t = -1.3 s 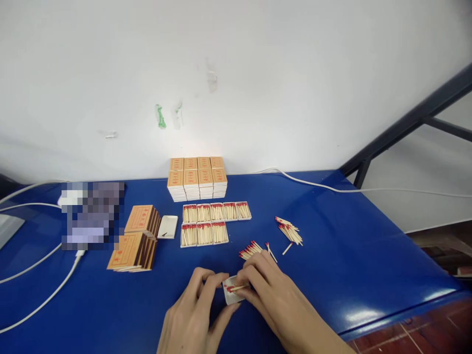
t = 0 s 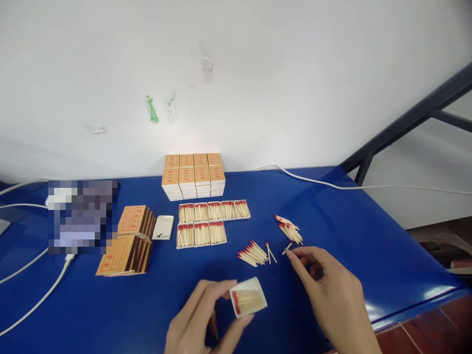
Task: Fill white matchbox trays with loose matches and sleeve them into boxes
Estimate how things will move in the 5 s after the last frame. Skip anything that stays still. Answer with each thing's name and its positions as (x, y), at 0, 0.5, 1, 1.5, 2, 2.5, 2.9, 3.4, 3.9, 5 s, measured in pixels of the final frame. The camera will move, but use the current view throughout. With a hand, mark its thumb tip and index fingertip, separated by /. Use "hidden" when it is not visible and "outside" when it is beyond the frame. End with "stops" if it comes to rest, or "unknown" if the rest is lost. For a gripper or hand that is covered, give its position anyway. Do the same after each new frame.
bunch of red-tipped matches: (252, 255) (252, 255) (252, 255) (252, 255) (250, 256) (248, 257) (245, 253) (248, 258) (249, 260) (233, 289)
right hand: (288, 249)/(290, 256) (274, 250)/(275, 254) (269, 252)/(267, 258) (246, 285)/(233, 291) (263, 247)/(261, 250) (259, 263)/(250, 267) (243, 285)/(230, 283) (263, 266)/(253, 262) (252, 260)/(252, 255) (247, 286)/(233, 293)

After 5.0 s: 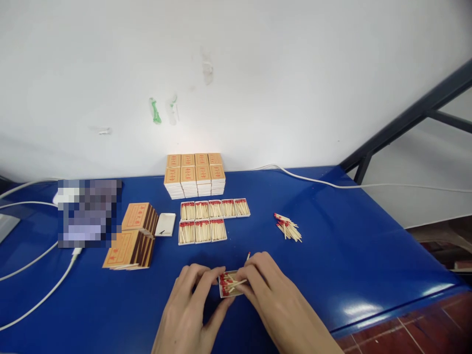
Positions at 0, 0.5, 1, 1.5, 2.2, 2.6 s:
bunch of red-tipped matches: (234, 284) (228, 284) (229, 287) (224, 289) (221, 285) (225, 280)
left hand: (226, 290)/(227, 271) (225, 292)/(225, 272) (224, 296)/(224, 275) (222, 295)/(218, 283) (213, 296)/(209, 278) (211, 296)/(217, 272)
right hand: (247, 281)/(234, 288) (240, 284)/(230, 286) (248, 270)/(242, 271) (256, 260)/(253, 267) (236, 276)/(222, 284) (234, 278)/(221, 270)

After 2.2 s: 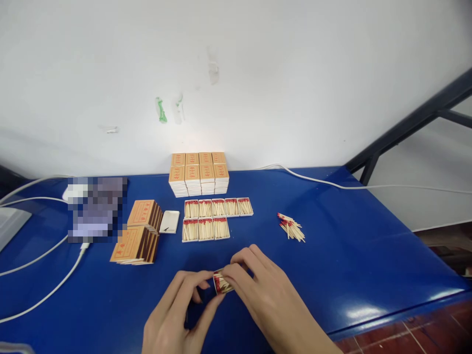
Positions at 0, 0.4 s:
left hand: (215, 292)/(212, 275) (213, 292)/(220, 269)
right hand: (238, 273)/(225, 280) (236, 275)/(224, 267)

